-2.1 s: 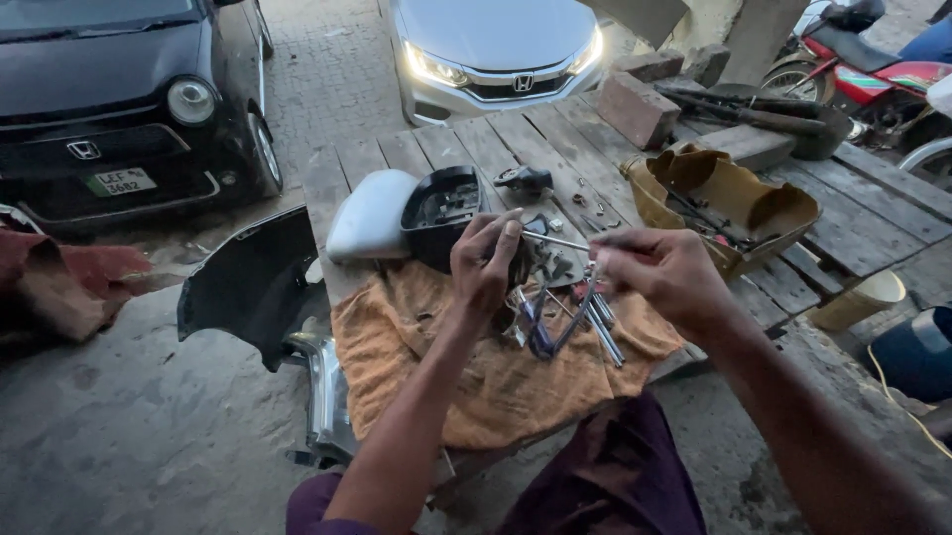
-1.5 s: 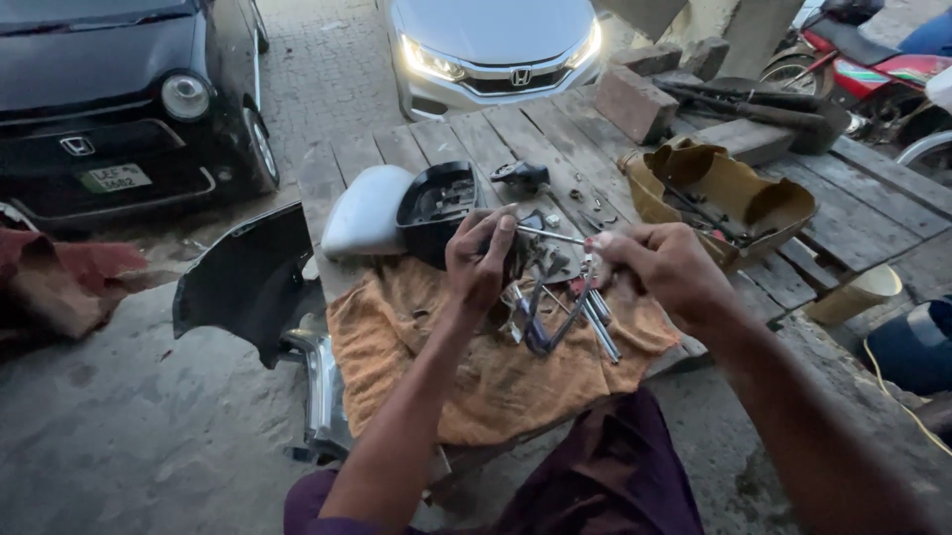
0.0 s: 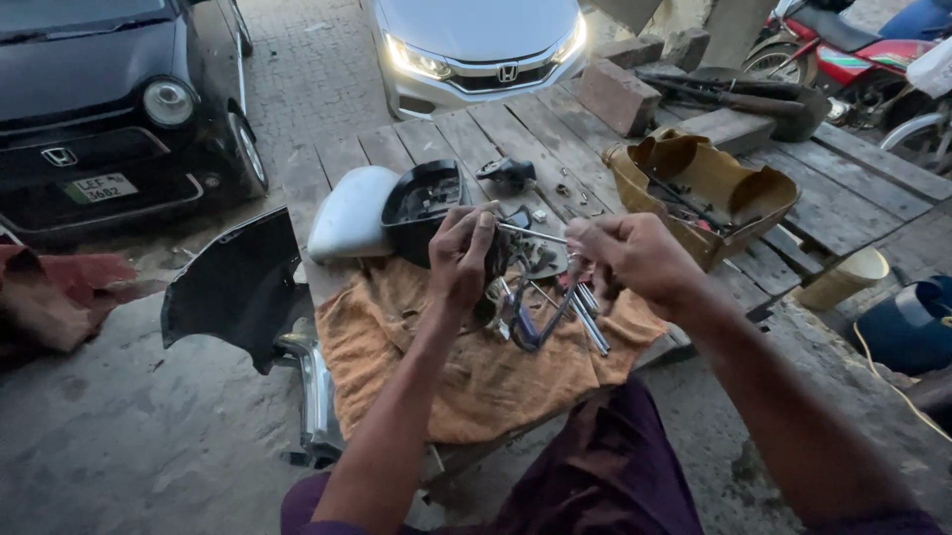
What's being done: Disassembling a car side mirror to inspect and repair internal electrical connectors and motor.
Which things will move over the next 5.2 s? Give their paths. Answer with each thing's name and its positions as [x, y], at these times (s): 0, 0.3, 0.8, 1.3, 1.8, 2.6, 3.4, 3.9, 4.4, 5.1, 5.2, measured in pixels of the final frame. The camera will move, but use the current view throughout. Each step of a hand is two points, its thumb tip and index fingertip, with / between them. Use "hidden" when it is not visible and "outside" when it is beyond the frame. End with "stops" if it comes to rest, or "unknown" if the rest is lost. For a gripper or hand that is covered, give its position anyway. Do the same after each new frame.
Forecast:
red-handled screwdriver: [568, 242] [562, 242] [547, 212] [510, 196] [523, 206] [545, 225] [549, 199] [550, 186] [554, 222] [591, 211] [589, 204]
mirror bracket with white plate and wiring: [498, 259] [494, 260] [497, 256] [497, 252] [485, 258] [475, 259] [506, 261] [501, 247] [463, 247] [490, 274] [494, 273]
grey mirror folding motor: hidden hidden hidden hidden hidden [474, 212] [506, 218] [506, 196] [433, 206] [474, 219] [477, 219]
left hand: [486, 212]/[498, 212] [481, 208]/[495, 206] [489, 214]/[500, 222] [484, 214]/[497, 223] [470, 205]/[484, 221] [447, 192]/[464, 206] [488, 209]/[484, 203] [481, 191]/[479, 191] [409, 178]/[441, 180] [439, 185]/[487, 202] [438, 192]/[485, 206]
right hand: [580, 232]/[569, 242] [565, 243]/[568, 223] [504, 238]/[521, 234] [494, 232]/[500, 227] [553, 189]/[568, 192] [460, 236]/[475, 206] [510, 235]/[517, 211] [484, 207]/[511, 196] [496, 237]/[501, 223] [548, 226]/[551, 229] [541, 228]/[544, 219]

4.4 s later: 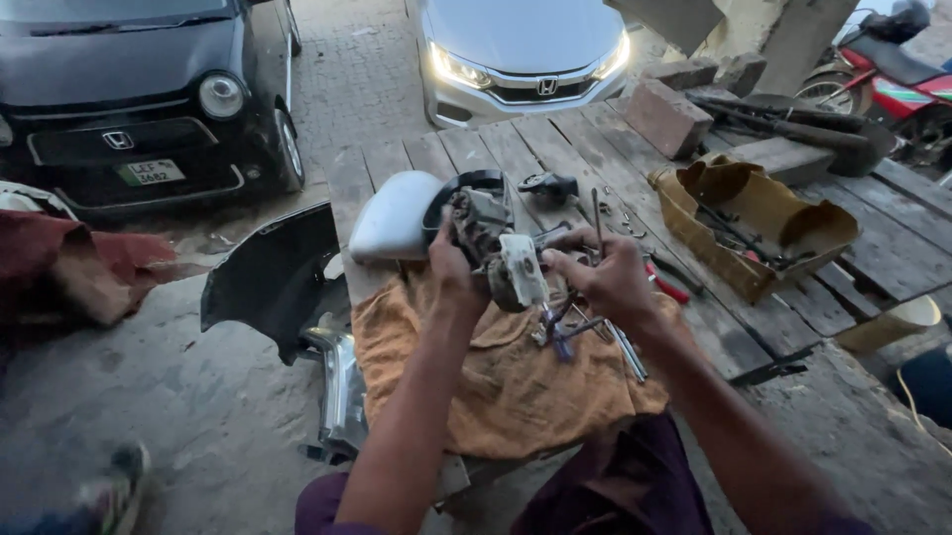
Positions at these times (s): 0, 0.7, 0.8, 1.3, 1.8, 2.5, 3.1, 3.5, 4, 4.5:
red-handled screwdriver: [601, 242] [642, 235] [642, 228] [584, 229] [579, 219] [645, 201] [588, 186] [546, 175] [565, 186] [589, 202]
mirror bracket with white plate and wiring: [506, 260] [533, 290] [536, 289] [534, 299] [522, 287] [521, 285] [527, 279] [512, 241] [547, 246] [515, 193]
grey mirror folding motor: [479, 217] [522, 234] [524, 234] [526, 237] [523, 224] [602, 193] [595, 218] hidden hidden hidden
left hand: [458, 187]/[488, 191] [491, 197]/[536, 217] [489, 204]/[533, 222] [494, 202]/[522, 224] [497, 201]/[510, 222] [514, 197]/[535, 226] [515, 184]/[532, 212] [496, 158]/[498, 173] [537, 168]/[535, 151] [444, 141]/[454, 133]
right hand: [541, 253]/[545, 239] [596, 247]/[598, 250] [590, 249]/[592, 239] [537, 253]/[541, 239] [525, 238]/[535, 226] [612, 181]/[627, 195] [569, 181]/[577, 182] [524, 166]/[528, 184] [547, 182]/[550, 192] [591, 165]/[553, 177]

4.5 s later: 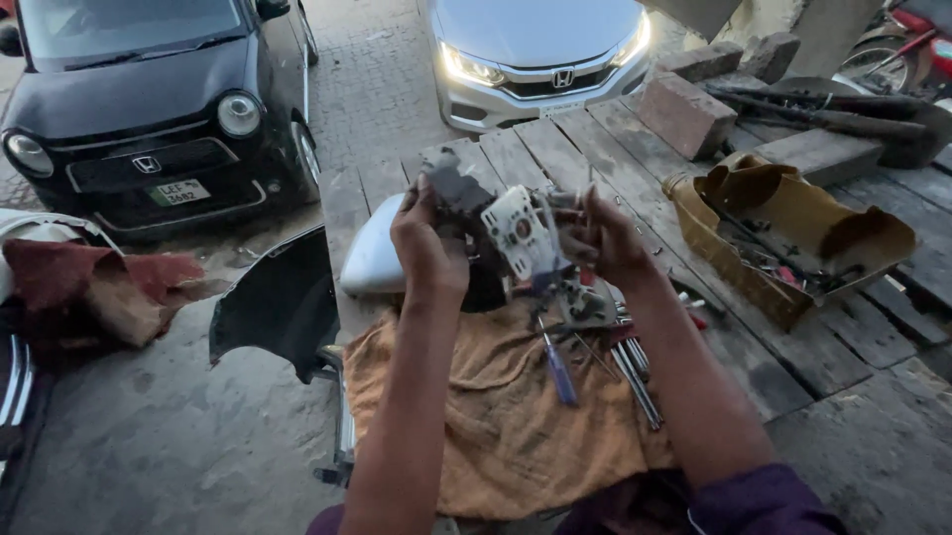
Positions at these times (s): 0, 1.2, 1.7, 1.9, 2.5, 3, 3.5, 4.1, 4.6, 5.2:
red-handled screwdriver: [589, 230] [606, 214] [592, 219] [594, 221] [587, 230] [613, 214] [609, 210] [607, 217] [636, 224] [645, 210]
mirror bracket with white plate and wiring: [506, 226] [514, 211] [518, 206] [516, 206] [489, 197] [547, 189] [536, 208] [552, 217] [590, 220] [573, 257]
black mirror housing: [476, 275] [476, 275] [476, 275] [476, 275] [476, 275] [476, 275] [476, 275] [476, 275] [464, 254] [480, 254]
left hand: [423, 176]/[435, 165] [507, 199]/[475, 177] [506, 198]/[473, 177] [510, 198]/[475, 179] [451, 190]/[440, 199] [497, 206]/[492, 168] [516, 225]/[496, 193] [511, 215]/[512, 206] [449, 227]/[435, 224] [435, 239]/[436, 211]
right hand: [589, 190]/[548, 203] [582, 190]/[578, 204] [565, 198]/[562, 214] [557, 199]/[556, 217] [548, 209]/[531, 218] [581, 191]/[585, 180] [558, 194]/[572, 178] [571, 215]/[558, 187] [591, 202]/[591, 212] [605, 209]/[617, 213]

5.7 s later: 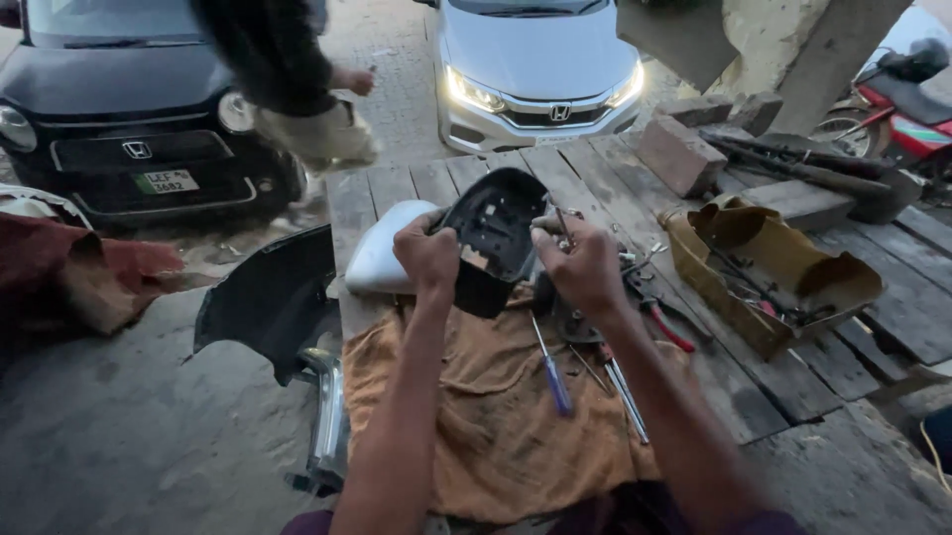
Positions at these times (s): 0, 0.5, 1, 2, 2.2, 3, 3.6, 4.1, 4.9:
red-handled screwdriver: [570, 245] [603, 234] [642, 247] [605, 304] [607, 305] [610, 313] [609, 309] [607, 300] [664, 314]
mirror bracket with white plate and wiring: [580, 271] [580, 271] [580, 271] [589, 267] [591, 267] [595, 271] [595, 266] [598, 269] [624, 261]
black mirror housing: [492, 238] [506, 193] [461, 212] [498, 278] stops
white mirror cover: [385, 248] [385, 248] [385, 248] [385, 248] [385, 248] [408, 244] [407, 218] [478, 164] [401, 225]
left hand: [444, 233]/[443, 211] [455, 228]/[451, 171] [454, 194]/[439, 187] [487, 250]/[475, 253] [469, 262]/[457, 261] [414, 290]/[400, 233] [388, 254]/[381, 235] [414, 177]/[416, 181] [370, 241]/[367, 257]
right hand: [531, 225]/[531, 220] [554, 208]/[561, 202] [594, 236]/[601, 240] [571, 315]/[605, 270] [579, 317]/[609, 270] [581, 321]/[611, 278] [582, 322]/[611, 280] [583, 319]/[615, 277] [643, 297]/[645, 310]

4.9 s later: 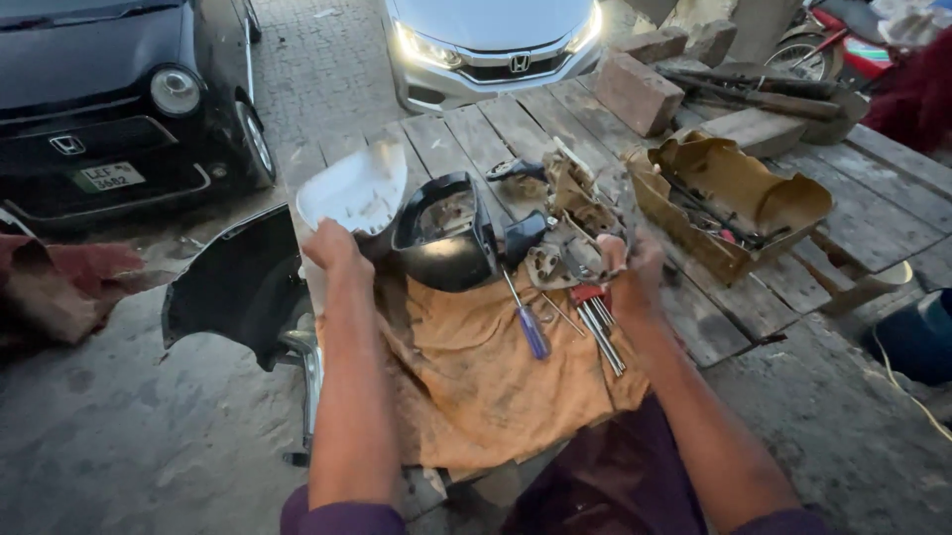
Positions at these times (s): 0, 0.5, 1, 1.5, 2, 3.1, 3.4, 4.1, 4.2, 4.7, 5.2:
red-handled screwdriver: [625, 253] [598, 355] [582, 313] hidden hidden [540, 193] [540, 191] [532, 196] [534, 195] [542, 188] [541, 191]
mirror bracket with white plate and wiring: [583, 205] [525, 325] [508, 331] [508, 354] stops
grey mirror folding motor: [568, 201] [568, 201] [568, 201] [560, 208] [519, 166] [482, 166] [484, 171] [465, 156] [467, 155] [476, 160] [468, 162]
left hand: [323, 211]/[323, 229] [340, 219]/[325, 228] [343, 226]/[310, 234] [329, 238]/[318, 241] [332, 211]/[309, 215] [503, 183]/[466, 128] [507, 206]/[467, 132] [491, 151]/[450, 126] [497, 147]/[462, 126] [511, 161]/[476, 157] [481, 156]/[453, 143]
right hand: [603, 239]/[606, 252] [555, 351]/[552, 305] [557, 355]/[547, 299] [547, 224]/[573, 210] [502, 191]/[531, 162] [501, 190]/[504, 168] [504, 184]/[506, 161] [497, 188]/[497, 177] [495, 188]/[495, 180] [509, 168]/[505, 154] [508, 179]/[506, 166]

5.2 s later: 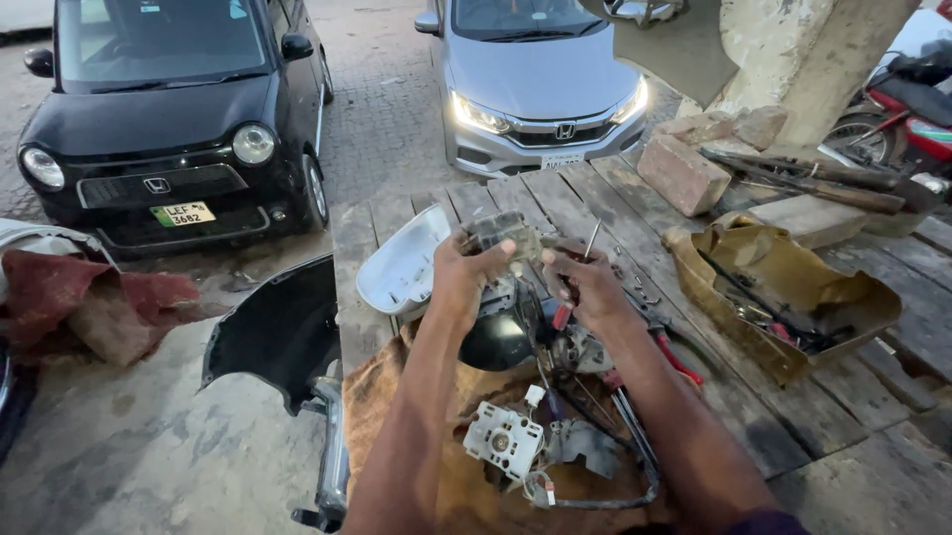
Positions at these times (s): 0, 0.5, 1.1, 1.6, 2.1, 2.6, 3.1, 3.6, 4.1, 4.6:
red-handled screwdriver: [577, 276] [549, 282] [537, 305] [537, 305] [537, 305] [537, 305] [537, 305] [537, 305] [537, 305] [528, 287]
grey mirror folding motor: [506, 239] [498, 241] [506, 242] [524, 238] [513, 239] [523, 238] [525, 240] [483, 238] stops
left hand: [518, 238]/[493, 220] [488, 219]/[495, 232] [510, 230]/[497, 220] [531, 223]/[496, 212] [542, 258]/[515, 207] [532, 240]/[509, 207] [530, 230]/[519, 211] [455, 195]/[457, 205] [446, 203]/[440, 203] [455, 201]/[447, 201]
right hand: [545, 256]/[544, 243] [535, 289]/[537, 272] [534, 239]/[530, 244] [527, 255]/[532, 237] [515, 280]/[517, 251] [529, 252]/[533, 219] [526, 253]/[537, 236] [581, 229]/[579, 237] [548, 276]/[548, 275] [541, 301]/[533, 275]

